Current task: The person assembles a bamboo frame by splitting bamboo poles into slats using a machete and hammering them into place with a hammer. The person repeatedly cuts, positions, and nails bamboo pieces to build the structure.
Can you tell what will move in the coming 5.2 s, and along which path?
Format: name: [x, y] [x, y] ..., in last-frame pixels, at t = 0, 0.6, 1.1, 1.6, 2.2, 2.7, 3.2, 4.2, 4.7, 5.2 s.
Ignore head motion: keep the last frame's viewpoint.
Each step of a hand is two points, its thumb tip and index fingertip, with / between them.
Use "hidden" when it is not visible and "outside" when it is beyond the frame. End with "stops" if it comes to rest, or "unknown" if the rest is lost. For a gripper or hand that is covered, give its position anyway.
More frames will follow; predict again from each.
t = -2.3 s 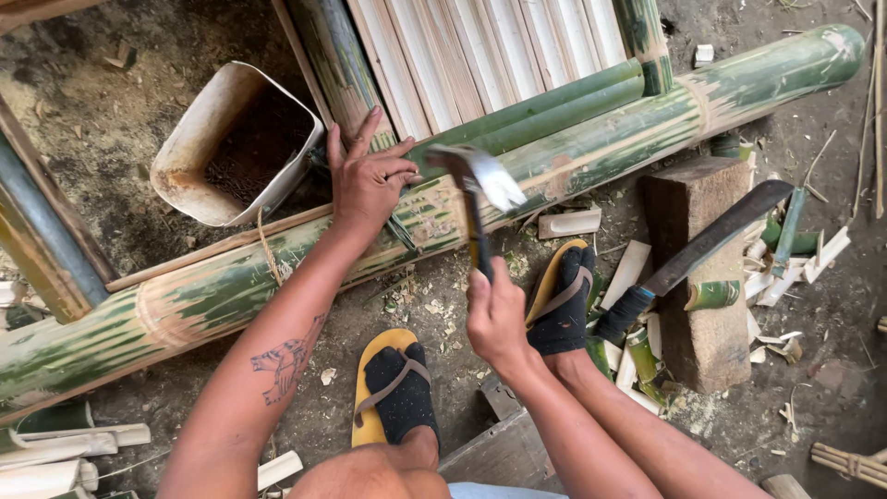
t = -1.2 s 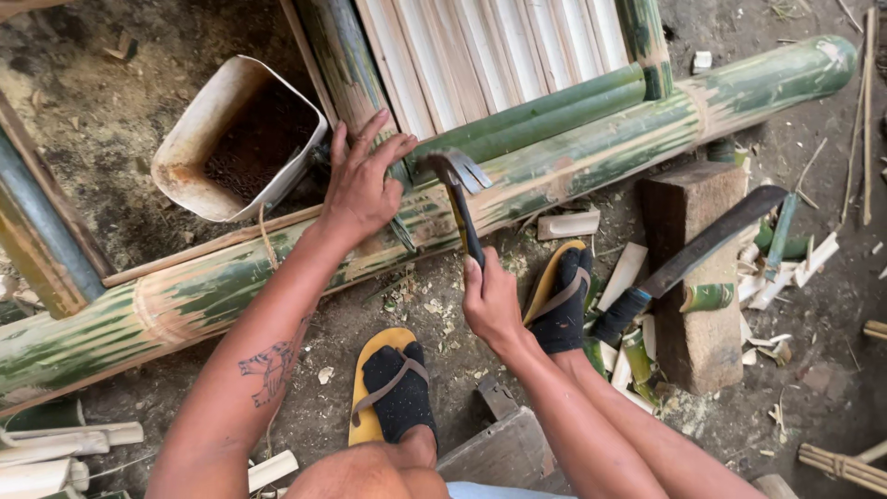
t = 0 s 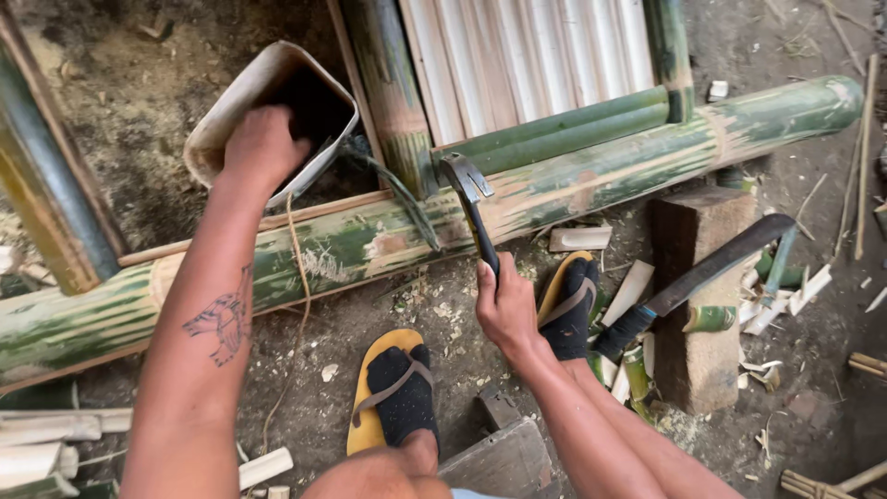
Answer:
claw hammer with yellow and black handle: [474, 218] [471, 216] [504, 209] [515, 202] [509, 189] [505, 204] [510, 202] [688, 145] [683, 154] [704, 155]
left hand: [312, 150]/[294, 134] [297, 120]/[290, 122] [447, 148]/[446, 143] [456, 152]/[455, 159] [457, 152]/[455, 156] [414, 119]/[418, 123] [299, 141]/[295, 129] [584, 90]/[590, 89] [635, 61]/[635, 59] [665, 104]/[660, 96]
right hand: [487, 270]/[495, 274] [483, 264]/[493, 268] [508, 255]/[513, 270] [518, 255]/[513, 275] [517, 242]/[513, 261] [513, 246]/[506, 259] [493, 251]/[487, 263] [691, 186]/[700, 202] [687, 202]/[679, 210] [696, 197]/[685, 208]

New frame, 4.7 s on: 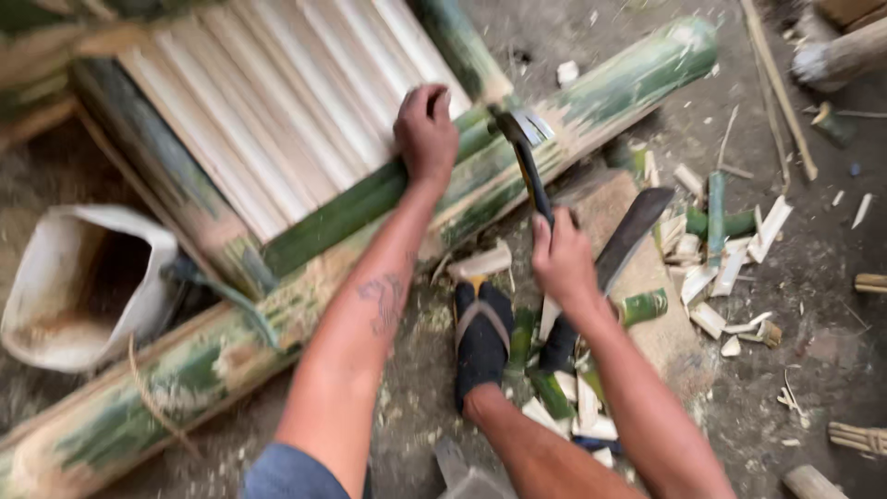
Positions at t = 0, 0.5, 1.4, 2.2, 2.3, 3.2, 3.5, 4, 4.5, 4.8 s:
claw hammer with yellow and black handle: [528, 166] [558, 154] [552, 144] [558, 157] [551, 140] [42, 327] [27, 339] [37, 340] [424, 154] [522, 138]
left hand: [450, 90]/[450, 87] [509, 114]/[501, 107] [498, 129]/[479, 70] [498, 127]/[480, 77] [495, 129]/[480, 82] [151, 246]/[141, 239] [159, 262]/[155, 256] [117, 250]/[106, 249] [322, 175]/[325, 179] [468, 81]/[466, 75]
right hand: [545, 216]/[550, 221] [555, 207]/[557, 217] [553, 198]/[558, 200] [556, 189]/[562, 195] [557, 193]/[566, 203] [243, 283]/[274, 292] [230, 308]/[261, 305] [235, 303]/[269, 305] [467, 207]/[466, 228] [533, 185]/[533, 205]

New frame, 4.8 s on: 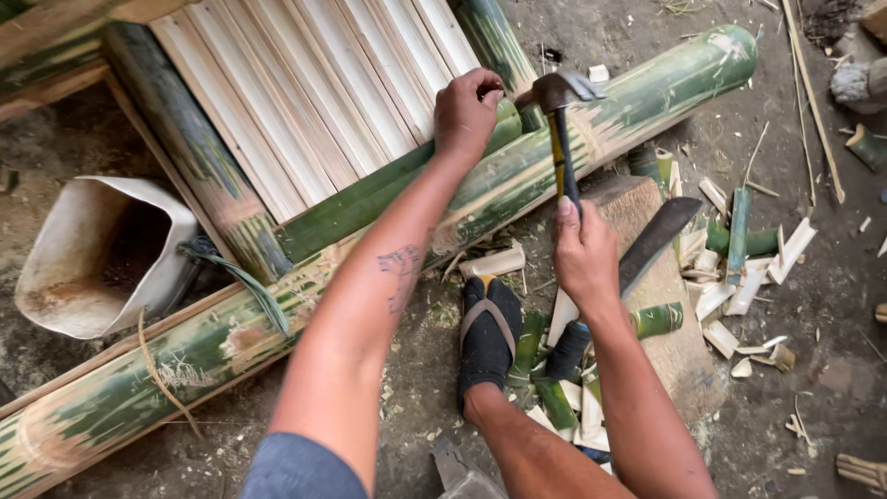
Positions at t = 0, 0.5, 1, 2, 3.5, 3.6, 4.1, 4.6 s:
claw hammer with yellow and black handle: [561, 150] [560, 138] [548, 131] [536, 133] [356, 64] stops
green bamboo slat with pale inner side: outside outside outside outside outside outside outside [258, 492]
left hand: [503, 87]/[501, 81] [510, 95]/[505, 92] [508, 95]/[506, 94] [473, 103]/[491, 70] [75, 473]/[63, 456] outside outside outside
right hand: [567, 196]/[564, 215] [555, 185]/[556, 204] [550, 187]/[551, 203] [547, 181]/[553, 196] [123, 458]/[94, 453] outside outside outside

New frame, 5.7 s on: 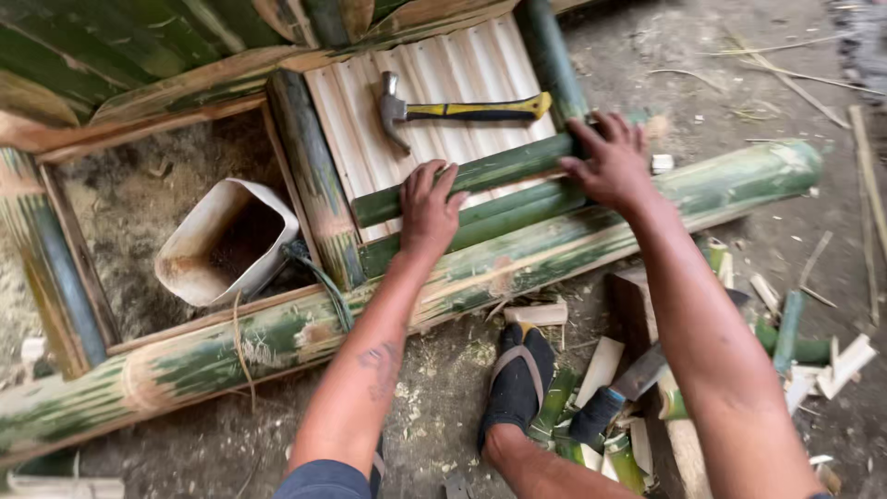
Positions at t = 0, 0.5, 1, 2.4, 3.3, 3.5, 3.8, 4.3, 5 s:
machete with black wrapped handle: [640, 377] [640, 377] [640, 377] [662, 315] [728, 352] [725, 349] [727, 352] [728, 354] [741, 356]
green bamboo slat with pale inner side: [499, 169] [505, 150] [530, 155] [810, 323] [724, 374] [730, 375] [732, 380] [739, 385] [712, 387]
left hand: [464, 188]/[453, 157] [443, 191]/[437, 171] [569, 164]/[564, 132] [689, 310]/[657, 284] [660, 357]/[627, 363] [665, 357]/[631, 362] [670, 365]/[634, 362] [679, 369]/[643, 367] [644, 373]/[628, 355]
right hand: [566, 163]/[575, 121] [600, 136]/[646, 113] [589, 145]/[656, 118] [602, 363]/[634, 382] [660, 394]/[668, 393] [660, 394]/[675, 390] [659, 398]/[679, 395] [665, 399]/[682, 397] [672, 401]/[685, 404]

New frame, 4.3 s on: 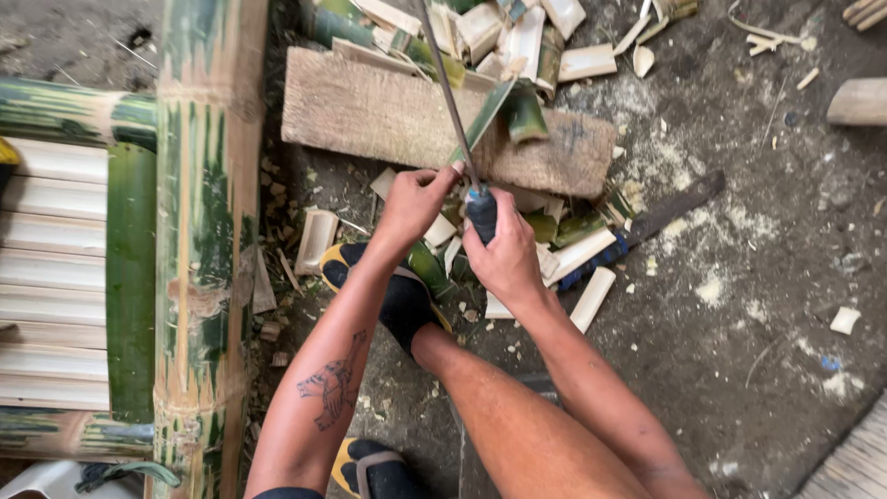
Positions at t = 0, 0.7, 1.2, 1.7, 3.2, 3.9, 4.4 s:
machete with black wrapped handle: [449, 100] [463, 79] [443, 111] [431, 92] [429, 87] [421, 199] [421, 199]
green bamboo slat with pale inner side: [464, 144] [439, 191] [429, 221] [423, 209] [375, 241] [94, 394] [123, 355]
left hand: [460, 162]/[451, 191] [438, 219]/[421, 212] [408, 249]/[402, 242] [401, 252]/[393, 238] [387, 228]/[387, 226] [81, 411]/[118, 387] [138, 431]/[112, 428]
right hand: [470, 220]/[484, 191] [479, 211]/[495, 189] [462, 218]/[478, 195] [456, 215]/[470, 194] [453, 239]/[473, 218] [112, 329]/[50, 321] [100, 301]/[69, 296]

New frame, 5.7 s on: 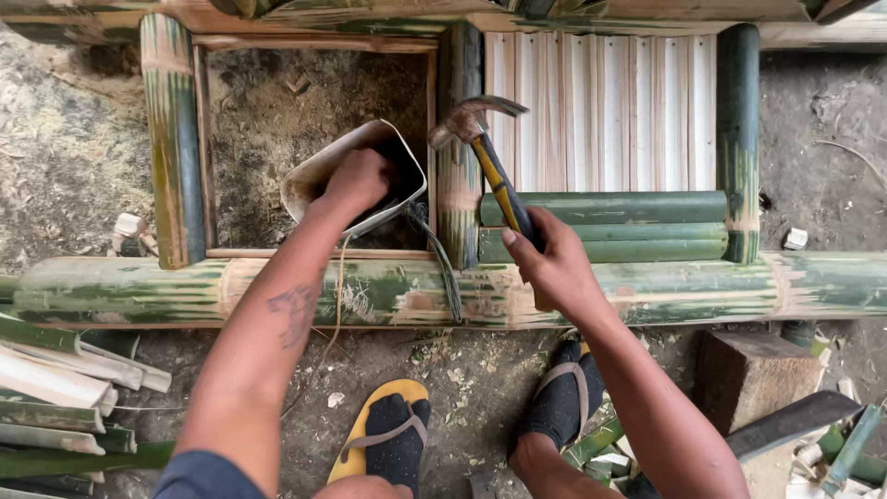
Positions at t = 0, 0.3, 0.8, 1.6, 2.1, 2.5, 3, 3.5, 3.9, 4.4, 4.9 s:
claw hammer with yellow and black handle: [496, 183] [502, 200] [598, 239] [805, 260] [800, 244] [794, 233] [807, 239] [817, 246] [802, 235] [791, 219] [452, 195]
left hand: [386, 179]/[386, 173] [382, 159]/[381, 158] [378, 146]/[383, 147] [780, 161]/[777, 154] [770, 176]/[765, 173] [768, 175]/[766, 173] [751, 196]/[770, 156] [746, 191]/[756, 144] [742, 188]/[753, 145] [717, 182]/[742, 132] [370, 193]/[369, 182]
right hand: [506, 233]/[508, 224] [504, 252]/[504, 240] [591, 294]/[591, 280] [786, 311]/[779, 307] [784, 294]/[771, 300] [784, 280]/[783, 289] [790, 296]/[790, 303] [812, 277]/[824, 279] [798, 272]/[810, 279] [789, 265]/[792, 277] [479, 242]/[493, 251]

